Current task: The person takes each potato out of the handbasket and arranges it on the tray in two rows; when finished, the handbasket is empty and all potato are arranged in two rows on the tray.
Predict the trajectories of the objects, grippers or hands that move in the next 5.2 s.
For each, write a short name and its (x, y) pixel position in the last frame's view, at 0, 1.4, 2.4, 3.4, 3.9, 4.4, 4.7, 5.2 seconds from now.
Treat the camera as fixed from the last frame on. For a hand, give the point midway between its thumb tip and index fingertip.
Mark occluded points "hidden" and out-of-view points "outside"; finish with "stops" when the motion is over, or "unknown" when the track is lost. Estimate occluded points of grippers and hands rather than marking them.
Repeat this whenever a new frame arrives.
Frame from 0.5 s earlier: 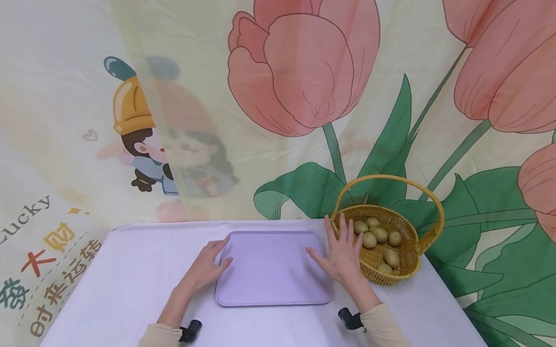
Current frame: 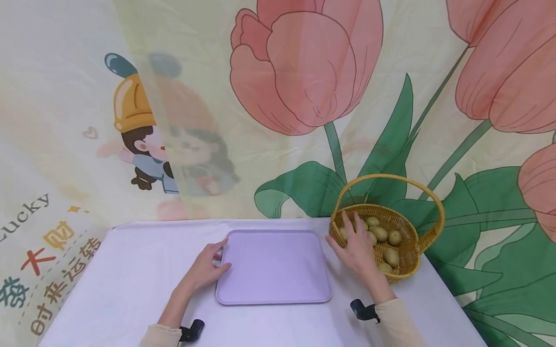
large yellow-brown potato: (380, 233) (380, 233) (376, 231) (377, 232) (376, 232) (364, 228) (359, 229) (337, 229)
right hand: (335, 225) (378, 214) (376, 227) (378, 232) (378, 231) (367, 227) (360, 228) (338, 229)

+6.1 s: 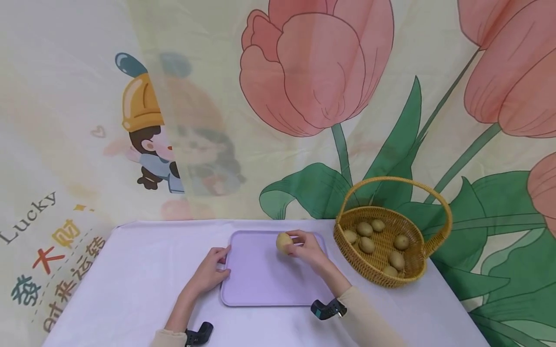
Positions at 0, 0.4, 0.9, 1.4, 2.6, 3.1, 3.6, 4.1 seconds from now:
large yellow-brown potato: (284, 243) (264, 250) (256, 254) stops
right hand: (283, 242) (263, 251) (254, 253) (256, 250) (255, 251) (259, 249) (264, 245) (284, 233)

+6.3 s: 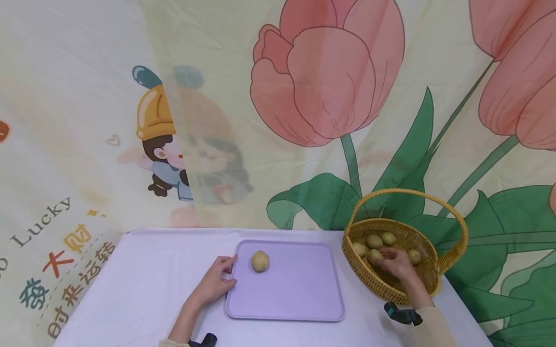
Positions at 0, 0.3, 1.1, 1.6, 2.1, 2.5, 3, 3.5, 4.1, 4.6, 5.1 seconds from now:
small round potato: (375, 257) (378, 254) (370, 249) (362, 247) (339, 244) (312, 251) (297, 257) (285, 260) (282, 260) stops
right hand: (378, 257) (382, 254) (373, 249) (366, 246) (341, 244) (314, 251) (297, 258) (284, 261) (281, 261) stops

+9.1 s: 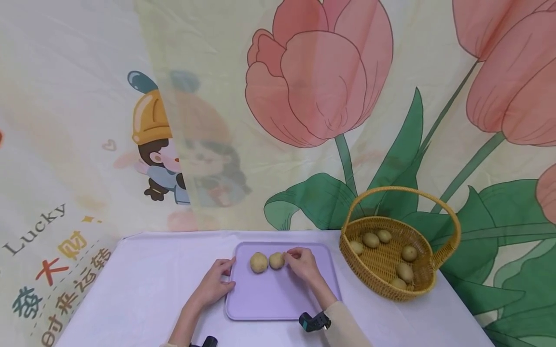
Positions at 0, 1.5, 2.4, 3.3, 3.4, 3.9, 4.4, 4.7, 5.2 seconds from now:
pale oval potato: (356, 248) (356, 248) (356, 248) (356, 245) (356, 244) (359, 240) (356, 233) (342, 233) (315, 240)
right hand: (284, 255) (357, 238) (357, 243) (356, 245) (357, 244) (362, 239) (358, 232) (343, 231) (316, 239)

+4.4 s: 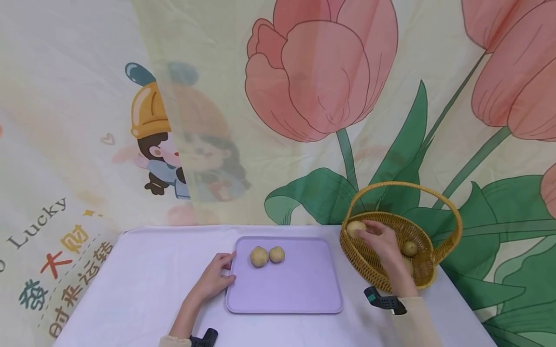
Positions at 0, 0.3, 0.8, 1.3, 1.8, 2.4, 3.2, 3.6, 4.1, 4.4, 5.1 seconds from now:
pale oval potato: (356, 228) (342, 229) (316, 236) (297, 251) (293, 255) stops
right hand: (358, 228) (344, 227) (317, 234) (298, 249) (293, 254) (291, 256) (293, 254) (304, 246) (327, 229) (349, 221) (372, 227)

